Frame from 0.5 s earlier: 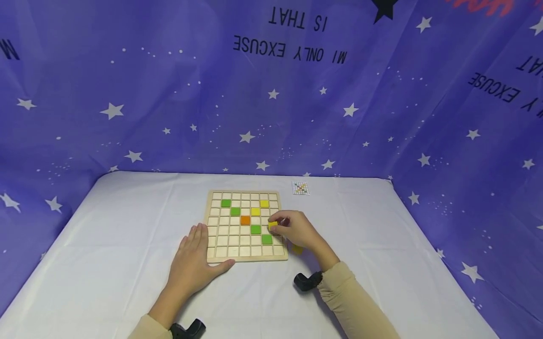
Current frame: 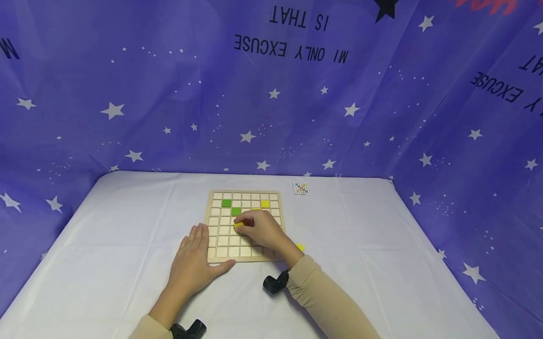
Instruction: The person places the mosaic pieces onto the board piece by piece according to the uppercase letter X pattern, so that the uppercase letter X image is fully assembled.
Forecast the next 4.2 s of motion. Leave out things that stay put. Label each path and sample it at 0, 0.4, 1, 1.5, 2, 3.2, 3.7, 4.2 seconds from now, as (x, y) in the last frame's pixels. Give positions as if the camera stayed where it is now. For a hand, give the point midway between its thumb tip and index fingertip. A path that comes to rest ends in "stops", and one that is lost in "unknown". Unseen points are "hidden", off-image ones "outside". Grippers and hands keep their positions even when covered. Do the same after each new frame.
yellow square mosaic tile: (300, 248) (300, 248) (300, 248) (300, 248) hidden (298, 242) (264, 230) hidden
right hand: (233, 227) (229, 229) (229, 233) (241, 234) (284, 241) (294, 244) (261, 233) unknown

